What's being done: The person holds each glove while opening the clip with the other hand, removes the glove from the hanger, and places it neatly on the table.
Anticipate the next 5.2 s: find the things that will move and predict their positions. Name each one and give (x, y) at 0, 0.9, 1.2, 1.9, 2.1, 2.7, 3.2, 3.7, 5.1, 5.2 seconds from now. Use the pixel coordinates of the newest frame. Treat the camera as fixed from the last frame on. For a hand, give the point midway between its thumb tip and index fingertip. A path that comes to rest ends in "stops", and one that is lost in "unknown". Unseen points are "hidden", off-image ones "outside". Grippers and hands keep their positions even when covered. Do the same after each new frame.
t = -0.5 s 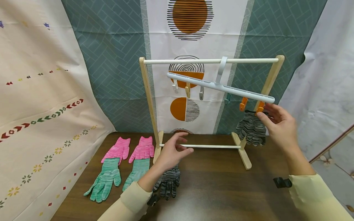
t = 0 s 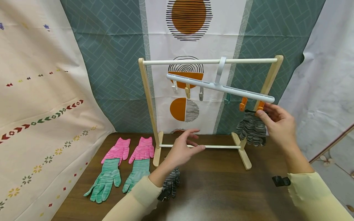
grey striped knit glove: (252, 129) (246, 133) (242, 134) (232, 134) (231, 134) (230, 137) (230, 137) (229, 137) (220, 142) (219, 144)
pale blue hanger with clips: (217, 87) (215, 87) (210, 88) (197, 88) (195, 88) (195, 88) (195, 87) (195, 88) (198, 88) (200, 88)
left hand: (201, 138) (215, 132) (219, 129) (224, 122) (224, 122) (224, 123) (223, 124) (222, 125) (213, 129) (212, 130)
right hand: (259, 108) (255, 110) (251, 111) (238, 110) (237, 110) (236, 109) (236, 109) (236, 108) (239, 108) (239, 108)

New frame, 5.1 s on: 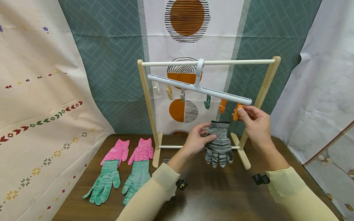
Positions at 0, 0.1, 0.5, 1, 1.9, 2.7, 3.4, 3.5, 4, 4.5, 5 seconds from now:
grey striped knit glove: (219, 142) (218, 144) (214, 147) (211, 152) (204, 160) (200, 167) (199, 174) (199, 174) (198, 177) (197, 179) (196, 179)
left hand: (212, 129) (211, 130) (208, 133) (203, 137) (196, 146) (193, 154) (194, 161) (194, 161) (192, 164) (191, 163) (185, 159)
right hand: (237, 108) (238, 108) (239, 108) (240, 108) (241, 109) (243, 118) (244, 131) (244, 133) (247, 140) (248, 143) (249, 144)

